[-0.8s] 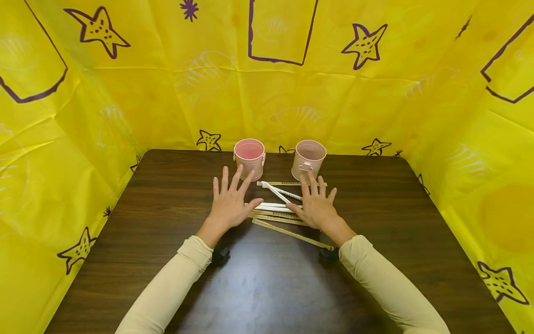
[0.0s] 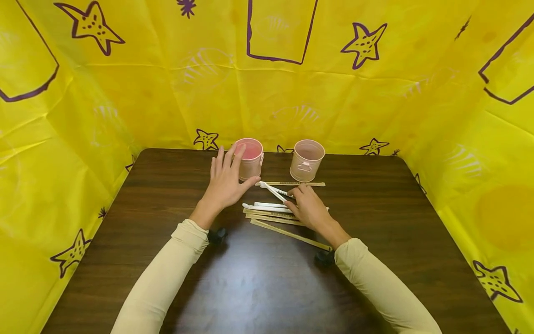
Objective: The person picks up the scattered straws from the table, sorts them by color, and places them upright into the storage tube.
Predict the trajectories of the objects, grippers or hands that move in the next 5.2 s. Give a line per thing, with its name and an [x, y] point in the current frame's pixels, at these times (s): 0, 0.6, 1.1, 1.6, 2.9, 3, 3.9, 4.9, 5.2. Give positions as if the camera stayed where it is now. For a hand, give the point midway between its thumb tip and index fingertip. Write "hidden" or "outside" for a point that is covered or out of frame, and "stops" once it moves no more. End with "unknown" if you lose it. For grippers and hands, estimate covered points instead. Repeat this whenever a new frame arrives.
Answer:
white wrapped straw: [283, 199] [283, 199] [283, 204] [283, 199] [287, 126] [284, 129] [264, 149] stops
left hand: [248, 162] [249, 144] stops
right hand: [284, 199] [281, 204] [280, 206] [281, 202] [280, 124] [276, 125] [266, 141] [283, 193] [284, 193]

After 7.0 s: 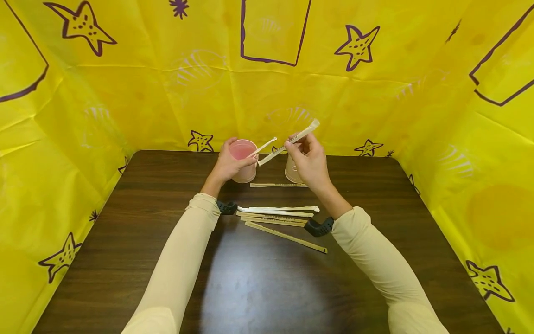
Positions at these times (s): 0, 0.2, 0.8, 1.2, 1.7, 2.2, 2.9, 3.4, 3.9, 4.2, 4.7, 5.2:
white wrapped straw with print: [289, 143] [287, 141] [270, 142] [266, 148] [261, 151] [261, 151] [261, 151] [261, 151] [261, 151] [261, 151] [261, 151] hidden
white wrapped straw: [281, 209] [281, 209] [281, 209] [281, 209] [281, 209] [281, 209] [274, 210] [275, 211] [281, 203] [285, 178] [292, 149] [280, 143]
right hand: [284, 141] [283, 138] [266, 139] [260, 144] [267, 157] [270, 191] [268, 213] [269, 213] [273, 205] [278, 179] [291, 144] [280, 138]

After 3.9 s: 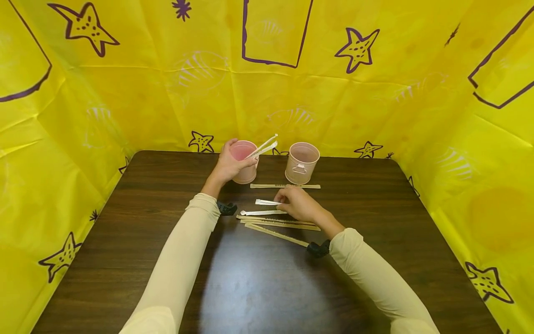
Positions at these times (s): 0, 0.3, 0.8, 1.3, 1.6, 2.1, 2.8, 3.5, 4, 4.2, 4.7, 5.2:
white wrapped straw: [282, 203] [286, 178] [293, 149] [280, 144] [270, 145] [265, 147] stops
white wrapped straw with bent tip: [269, 212] [269, 212] [269, 212] [269, 212] [269, 212] [269, 212] [269, 212] [248, 213] [251, 216] [264, 212] [281, 194] [289, 152]
right hand: [273, 206] [279, 180] [292, 145] [281, 139] [270, 139] [263, 142] [252, 181] [238, 212] [250, 215] [261, 213] [279, 196] [284, 154]

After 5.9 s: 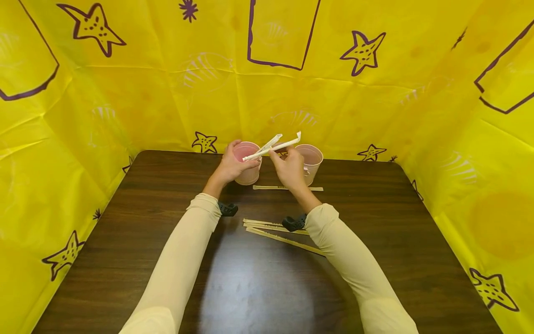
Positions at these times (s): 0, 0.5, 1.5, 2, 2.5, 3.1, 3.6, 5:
white wrapped straw with bent tip: [273, 148] [265, 151] [260, 157] stops
brown wrapped straw: [278, 225] [278, 225] [278, 225] [278, 225] [292, 222] [293, 221] [292, 222] [340, 172]
left hand: [245, 151] [246, 151] [246, 151] [263, 137] [322, 144] [310, 150] [308, 154] [306, 153]
right hand: [268, 149] [260, 150] [284, 216] [284, 225] [286, 227] [289, 226] [288, 227] [334, 179]

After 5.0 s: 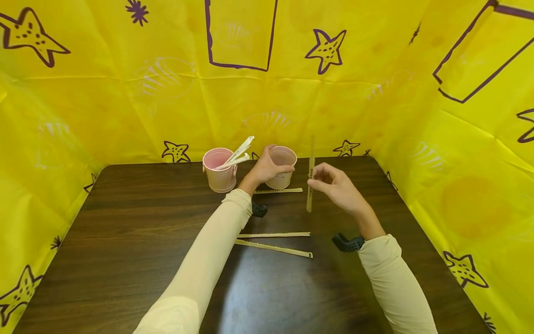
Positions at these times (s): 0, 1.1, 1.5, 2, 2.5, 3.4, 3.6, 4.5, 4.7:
brown wrapped straw: [311, 173] [304, 149] [298, 162] stops
brown wrapped straw: [270, 235] [270, 235] [270, 235] [270, 235] [268, 236] [299, 216] [316, 211] [322, 160] [314, 158]
right hand: [307, 180] [293, 154] [298, 160] [282, 200] [263, 235] [290, 218] [305, 211] [312, 158] [305, 156]

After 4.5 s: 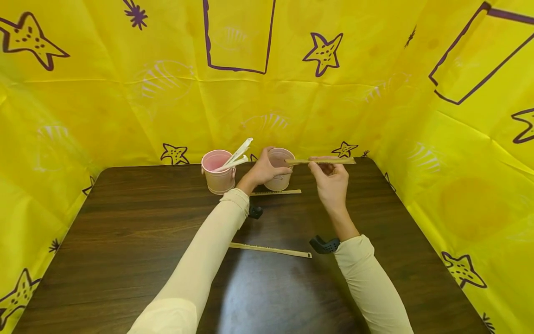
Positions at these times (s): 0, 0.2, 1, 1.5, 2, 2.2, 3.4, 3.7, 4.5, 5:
brown wrapped straw: [320, 161] [312, 159] [301, 160] [301, 159] [301, 159] [301, 159] [301, 159] [301, 159] hidden hidden
brown wrapped straw: [270, 250] [270, 250] [270, 250] [270, 250] [269, 250] [266, 250] [300, 237] [303, 200] [319, 154] [298, 154]
right hand: [310, 159] [303, 158] [293, 164] [277, 203] [258, 245] [257, 250] [290, 240] [296, 201] [311, 151] [293, 153]

